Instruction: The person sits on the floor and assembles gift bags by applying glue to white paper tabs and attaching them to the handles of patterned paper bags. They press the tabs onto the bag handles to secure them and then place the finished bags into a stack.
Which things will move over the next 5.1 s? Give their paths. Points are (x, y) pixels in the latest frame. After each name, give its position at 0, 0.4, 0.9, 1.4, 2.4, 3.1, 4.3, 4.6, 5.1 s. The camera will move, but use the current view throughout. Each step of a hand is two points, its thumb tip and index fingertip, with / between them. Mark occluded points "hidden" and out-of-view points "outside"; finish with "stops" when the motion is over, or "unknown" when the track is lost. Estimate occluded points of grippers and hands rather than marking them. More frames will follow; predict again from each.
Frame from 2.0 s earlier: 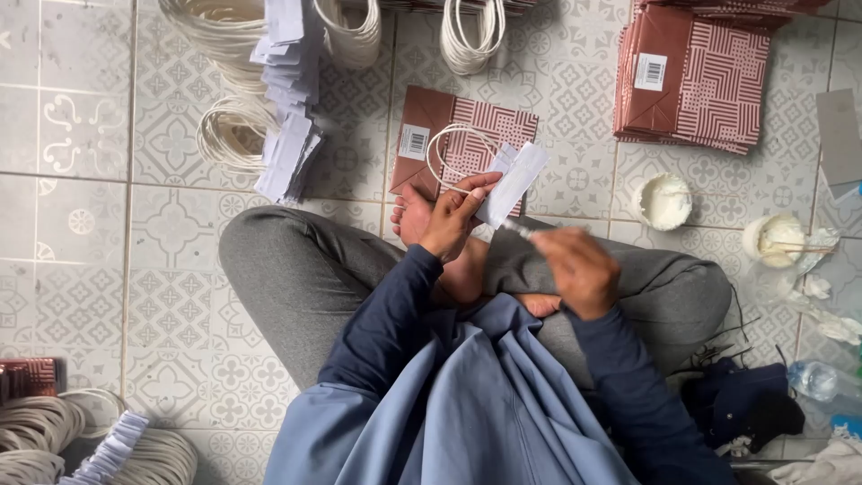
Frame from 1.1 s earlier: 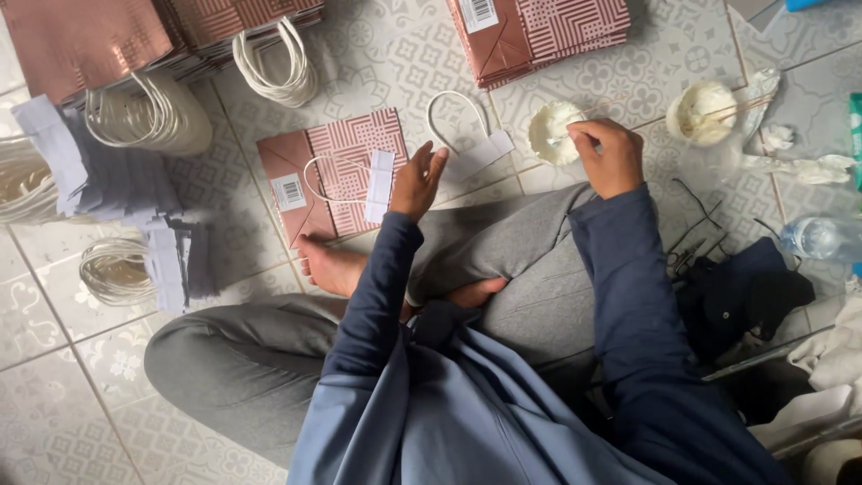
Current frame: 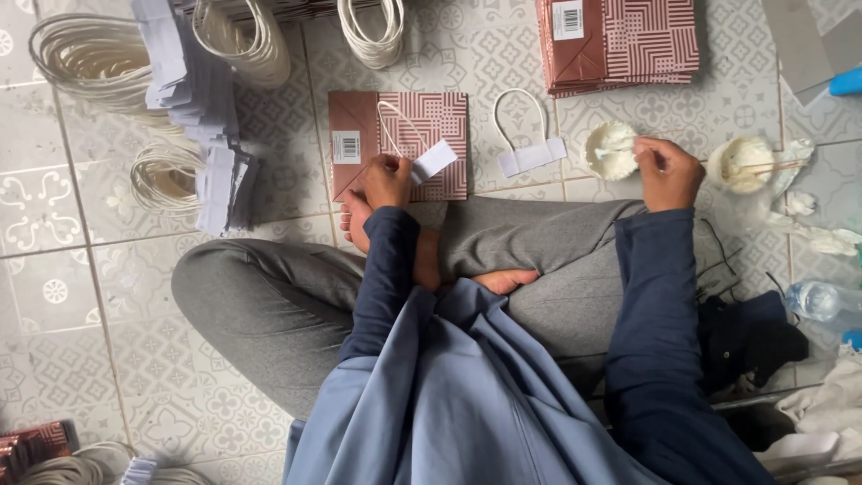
thin wooden glue stick: (624, 148) (643, 130) (456, 192) (421, 219) (484, 163) (448, 192) (631, 161) (629, 158) (628, 150)
right hand: (642, 147)/(637, 139) (674, 138)/(674, 128) (466, 196)/(458, 192) (434, 230)/(424, 231) (499, 167)/(490, 161) (461, 202)/(453, 194) (614, 173)/(627, 160) (625, 170)/(624, 160) (638, 168)/(633, 145)

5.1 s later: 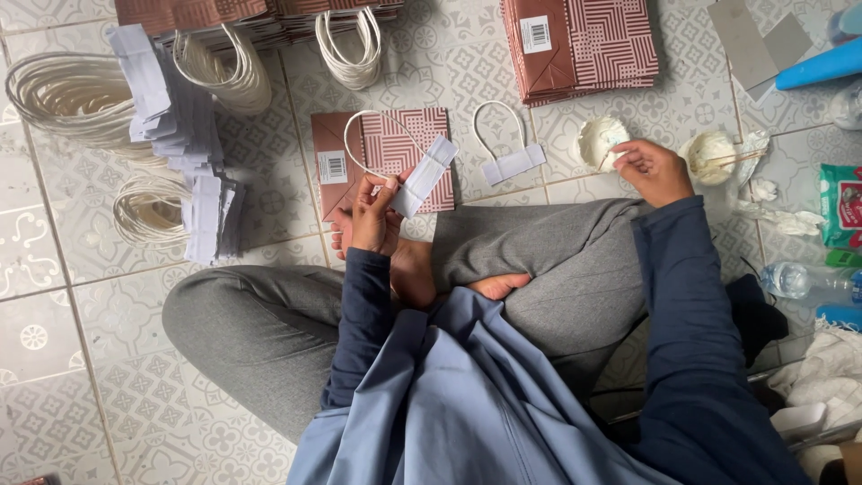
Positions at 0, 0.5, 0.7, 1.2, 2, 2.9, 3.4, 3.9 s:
white cord handle with paper tab: (419, 172) (422, 175) (435, 174) (492, 101) (464, 172) stops
thin wooden glue stick: (607, 152) (617, 136) stops
left hand: (394, 180)/(387, 186) (398, 177)/(391, 182) (417, 182)/(411, 187) (436, 181)/(421, 152) (426, 169)/(424, 164) (439, 173)/(435, 173) (435, 173)/(429, 156) (434, 174)/(421, 149)
right hand: (619, 168)/(613, 147) (640, 176)/(630, 179) (595, 162)/(596, 146) (533, 121)/(534, 114) (498, 153)/(489, 144) (468, 147)/(459, 148) (475, 147)/(457, 149) (476, 148)/(453, 149)

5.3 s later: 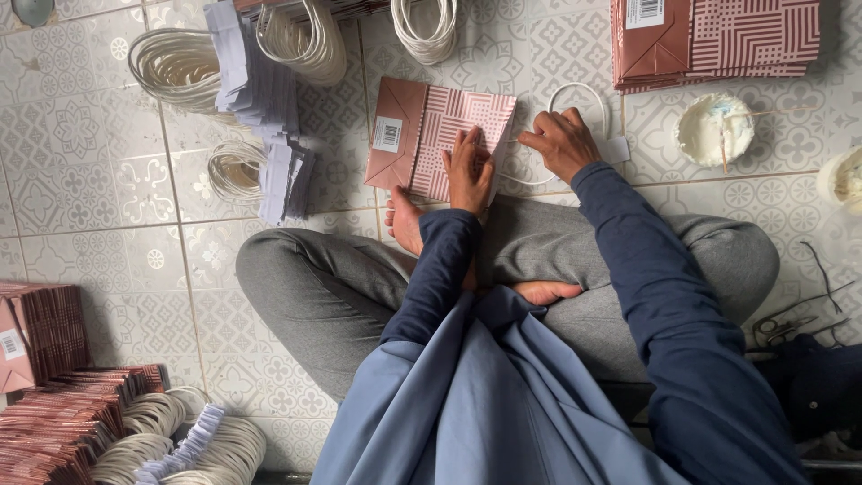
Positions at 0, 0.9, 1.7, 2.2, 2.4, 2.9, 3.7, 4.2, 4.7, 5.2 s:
patterned copper paper bag: (438, 140) (438, 140) (439, 140) (425, 141) (419, 142) (412, 142) (419, 146) (438, 122) (434, 123) (425, 120)
white cord handle with paper tab: (601, 143) (601, 143) (601, 143) (601, 143) (601, 143) (601, 143) (601, 143) (586, 155) (604, 126) (509, 182)
white cord handle with paper tab: (519, 160) (518, 160) (525, 160) (515, 155) (509, 149) (504, 147) (495, 186) (491, 173) stops
left hand: (493, 161)/(487, 160) (493, 163)/(489, 160) (502, 152)/(494, 146) (494, 146)/(491, 112) (489, 142)/(484, 109) (500, 143)/(483, 106) (396, 184)/(379, 178) (490, 198)/(480, 154) (479, 178)/(473, 145) (459, 166)/(464, 140)
right hand: (539, 135)/(530, 141) (541, 134)/(527, 138) (539, 135)/(533, 143) (525, 138)/(510, 134) (516, 135)/(504, 129) (475, 95)/(475, 87) (452, 214)/(448, 213) (597, 113)/(602, 99) (650, 101)/(650, 99) (540, 155)/(535, 150)

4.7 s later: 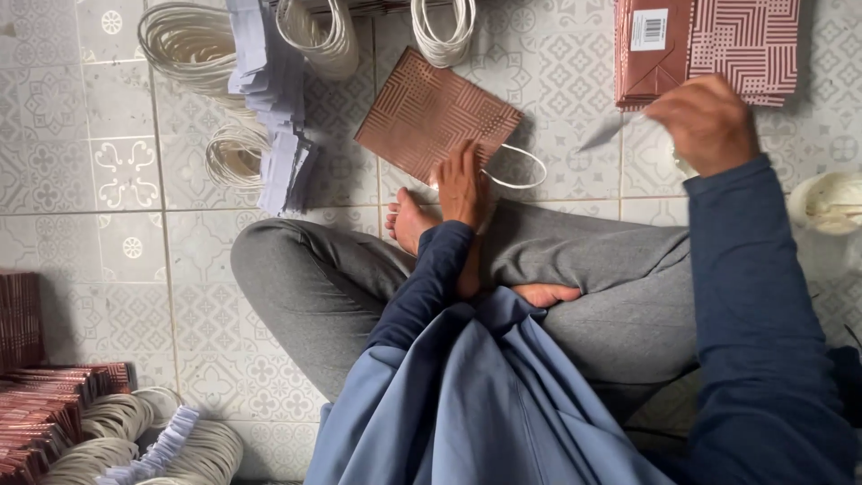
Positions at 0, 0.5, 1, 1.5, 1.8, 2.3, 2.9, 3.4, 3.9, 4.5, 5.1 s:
white cord handle with paper tab: (609, 131) (510, 180) (499, 161) (497, 176) (498, 177) (500, 176) (500, 176) (503, 176) (507, 175) (507, 179) (514, 167)
left hand: (480, 178)/(477, 144) (459, 165)/(466, 140) (461, 165)/(466, 141) (466, 166)/(470, 146) (466, 168)/(468, 146) (466, 168)/(468, 147) (466, 166)/(468, 145) (473, 173)/(471, 149) (475, 176)/(472, 152) (479, 182)/(476, 153) (488, 183)/(477, 160)
right hand: (649, 112)/(649, 110) (540, 159)/(535, 153) (520, 140)/(516, 137) (514, 152)/(508, 150) (511, 150)/(508, 149) (510, 147)/(508, 147) (511, 148)/(508, 147) (511, 147)/(507, 143) (517, 156)/(507, 136) (500, 150)/(498, 142) (443, 139)/(433, 108)

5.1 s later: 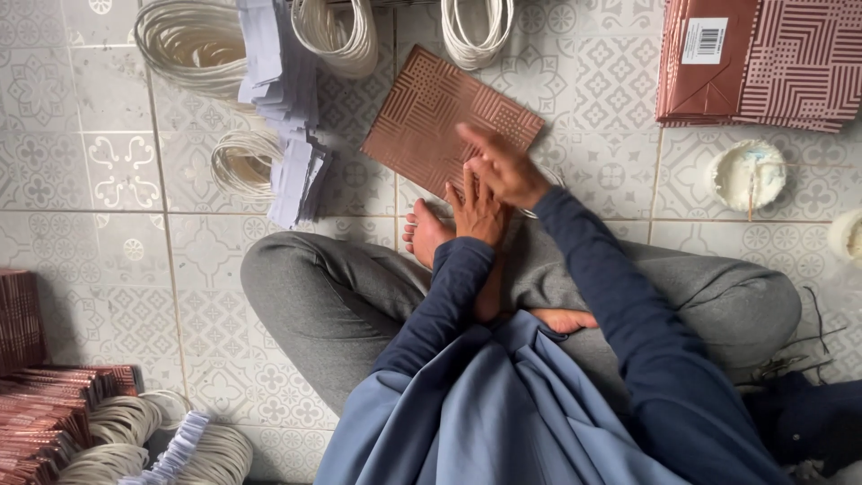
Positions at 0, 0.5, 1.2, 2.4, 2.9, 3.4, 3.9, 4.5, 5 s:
patterned copper paper bag: (451, 124) (451, 124) (451, 124) (451, 124) (441, 131) (454, 156) outside outside outside
white cord handle with paper tab: (536, 197) (536, 197) (536, 197) (536, 197) (516, 200) (552, 201) (563, 38) (486, 14) (452, 8)
white cord handle with paper tab: (536, 191) (536, 191) (536, 191) (536, 191) (516, 196) (552, 195) (563, 34) (486, 12) (452, 4)
left hand: (509, 198)/(499, 173) (490, 231)/(485, 201) (495, 220)/(493, 184) (500, 232)/(498, 228) (453, 208)/(413, 196) (485, 228)/(458, 215) (473, 2)/outside (462, 7)/outside (595, 42)/outside
right hand: (468, 158)/(460, 126) (445, 172)/(430, 143) (465, 149)/(455, 115) (445, 188)/(426, 160) (507, 110)/(510, 82) (516, 129)/(511, 108) outside outside (749, 27)/outside

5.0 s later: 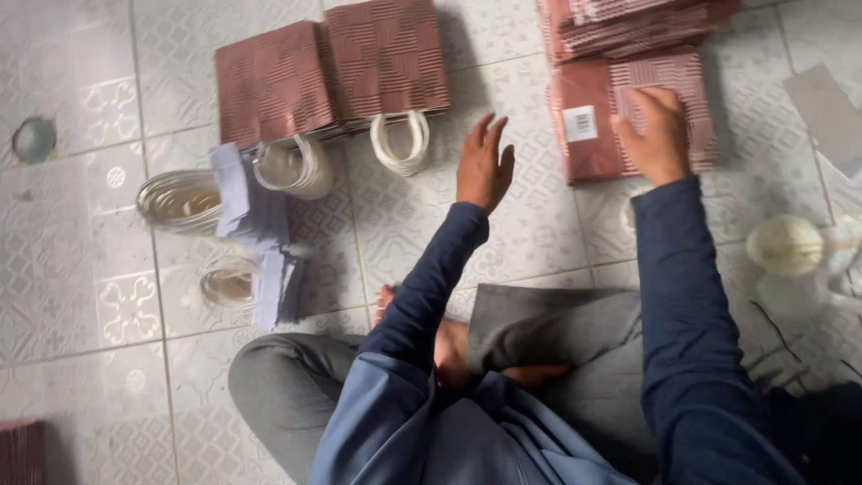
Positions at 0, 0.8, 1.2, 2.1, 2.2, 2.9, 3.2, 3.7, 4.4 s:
patterned copper paper bag: (633, 116) (648, 104) (678, 93) (448, 240) (446, 240) (423, 258) stops
left hand: (508, 147)/(504, 119) (582, 148)/(574, 136) (595, 142)/(593, 131) (397, 274)/(387, 260) (393, 269)/(385, 260) (278, 313)/(257, 319) (279, 318)/(252, 321) (283, 321)/(251, 321) (269, 315)/(246, 321)
right hand: (618, 117)/(627, 89) (720, 124)/(732, 108) (780, 126)/(802, 106) (501, 269)/(493, 235) (504, 267)/(497, 232) (300, 284)/(285, 278) (290, 272)/(276, 253) (286, 262)/(277, 253) (273, 273)/(277, 265)

